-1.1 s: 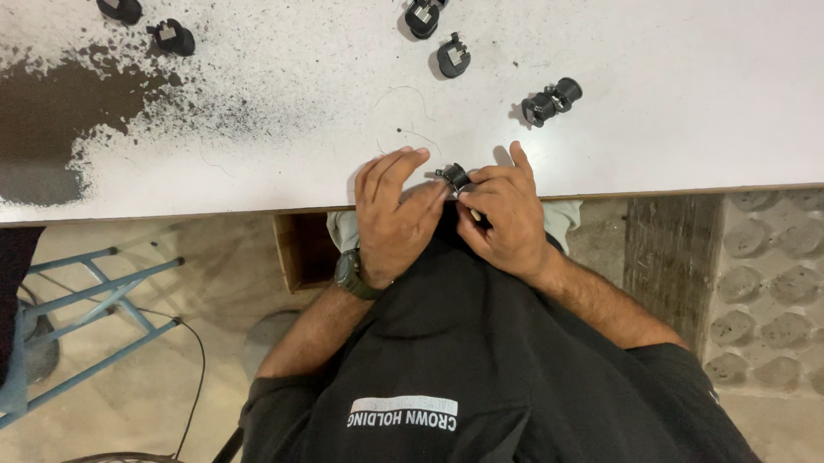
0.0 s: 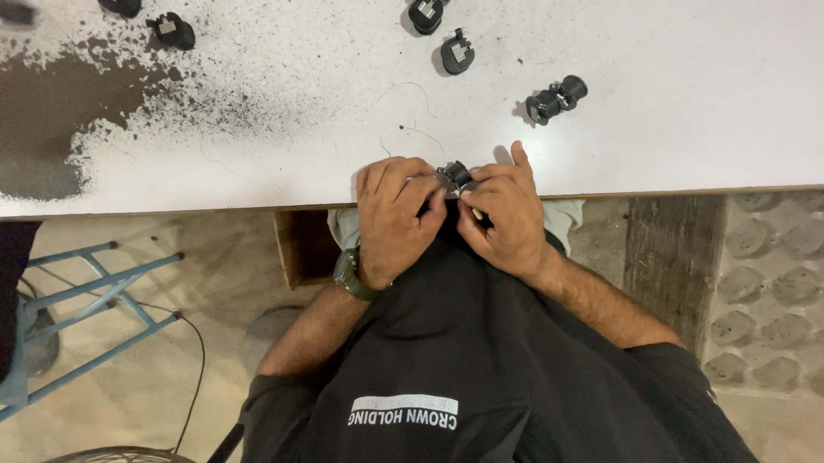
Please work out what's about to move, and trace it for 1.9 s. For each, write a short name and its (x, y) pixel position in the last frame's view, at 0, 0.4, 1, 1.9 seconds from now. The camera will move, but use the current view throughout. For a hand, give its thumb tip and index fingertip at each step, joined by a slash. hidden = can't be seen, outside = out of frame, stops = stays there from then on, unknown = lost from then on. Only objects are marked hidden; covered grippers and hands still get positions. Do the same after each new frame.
small blade tool with pale yellow handle: (474, 211) (462, 199) (479, 200) (471, 161)
left hand: (438, 193)/(437, 183) (436, 192)/(434, 186) (428, 186)/(425, 162) (434, 193)/(436, 184)
right hand: (464, 203)/(469, 199) (463, 202)/(467, 206) (481, 207)/(474, 194) (453, 201)/(462, 172)

